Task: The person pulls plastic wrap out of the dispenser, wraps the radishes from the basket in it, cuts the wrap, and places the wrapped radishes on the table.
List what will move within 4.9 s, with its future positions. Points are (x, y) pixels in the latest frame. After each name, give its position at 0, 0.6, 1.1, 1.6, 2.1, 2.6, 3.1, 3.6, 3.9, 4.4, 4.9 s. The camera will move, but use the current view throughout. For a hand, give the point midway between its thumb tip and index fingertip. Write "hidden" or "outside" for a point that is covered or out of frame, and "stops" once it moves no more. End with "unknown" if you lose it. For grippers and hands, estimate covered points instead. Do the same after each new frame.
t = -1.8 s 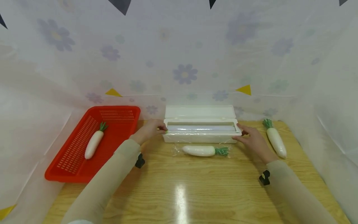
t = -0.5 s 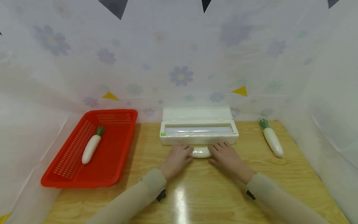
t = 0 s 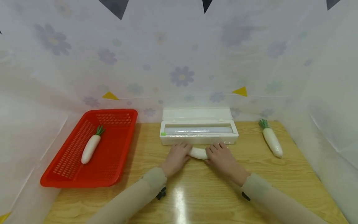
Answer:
white radish with green leaves in plastic wrap: (200, 154) (199, 157) (202, 166) (200, 164) (199, 161) (198, 158) (198, 155) (199, 161) (200, 166) (199, 162) (199, 159)
left hand: (193, 153) (191, 155) (194, 167) (193, 167) (191, 162) (189, 158) (187, 156) (186, 163) (186, 169) (186, 163) (186, 161)
right hand: (209, 156) (206, 159) (208, 165) (208, 167) (208, 161) (208, 158) (208, 155) (208, 160) (210, 165) (210, 160) (209, 159)

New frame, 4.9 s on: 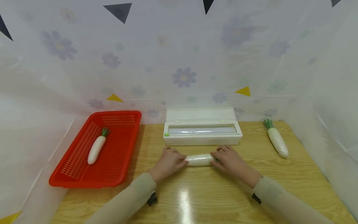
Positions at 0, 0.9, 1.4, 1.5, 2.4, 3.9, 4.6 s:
white radish with green leaves in plastic wrap: (202, 160) (203, 159) (206, 167) (206, 167) (204, 162) (205, 160) (206, 164)
left hand: (189, 162) (189, 162) (190, 169) (191, 169) (191, 162) (191, 162) (192, 165)
right hand: (212, 159) (214, 158) (218, 166) (217, 165) (217, 160) (216, 161) (217, 164)

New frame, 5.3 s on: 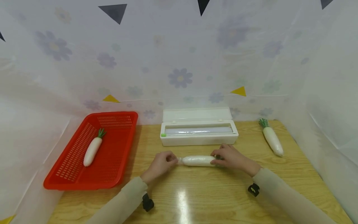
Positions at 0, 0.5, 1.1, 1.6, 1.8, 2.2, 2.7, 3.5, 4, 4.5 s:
left hand: (179, 161) (183, 156) (184, 157) (187, 156) (188, 155) (191, 156) (193, 159) (183, 159) stops
right hand: (212, 161) (212, 160) (213, 160) (213, 159) (212, 159) (212, 158) (212, 157) (220, 158) (224, 157) (223, 155)

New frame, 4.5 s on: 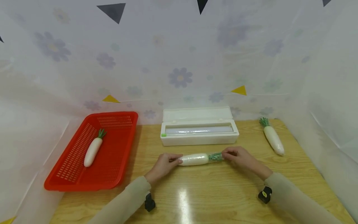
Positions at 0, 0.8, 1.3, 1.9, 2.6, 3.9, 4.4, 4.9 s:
white radish with green leaves in plastic wrap: (199, 159) (200, 158) (199, 156) (202, 165) (206, 174) (212, 172) (221, 174) (243, 176)
left hand: (185, 159) (185, 157) (185, 157) (189, 167) (196, 187) (211, 191) (189, 174) (176, 163)
right hand: (224, 155) (220, 154) (220, 155) (224, 157) (221, 151) (213, 170) (223, 176) (245, 177)

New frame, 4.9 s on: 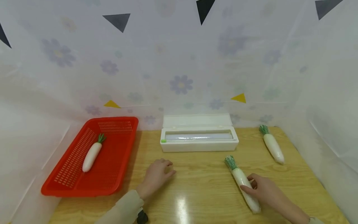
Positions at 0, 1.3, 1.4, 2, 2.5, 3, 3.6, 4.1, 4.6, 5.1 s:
white radish with green leaves in plastic wrap: (243, 184) (258, 142) (257, 142) (254, 140) (254, 140) (253, 141) (255, 137) stops
left hand: (176, 169) (175, 166) (175, 167) (175, 166) (176, 166) (177, 164) (175, 143) (172, 138) (172, 140) (171, 136)
right hand: (245, 184) (261, 146) (260, 147) (259, 142) (258, 142) (259, 135) (245, 133) (233, 138) (231, 139) (230, 136)

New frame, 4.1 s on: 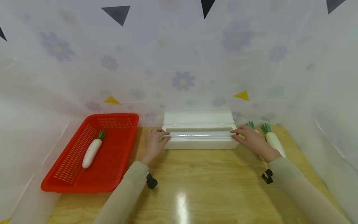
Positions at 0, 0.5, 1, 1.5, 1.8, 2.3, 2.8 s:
sheet of clear plastic wrap: (200, 136) (200, 136) (200, 135) (200, 134) (200, 132) (199, 130) (199, 125)
left hand: (172, 136) (172, 138) (172, 134) (172, 133) (172, 131) (170, 125) (168, 117)
right hand: (234, 136) (232, 138) (232, 135) (232, 134) (232, 130) (232, 125) (235, 116)

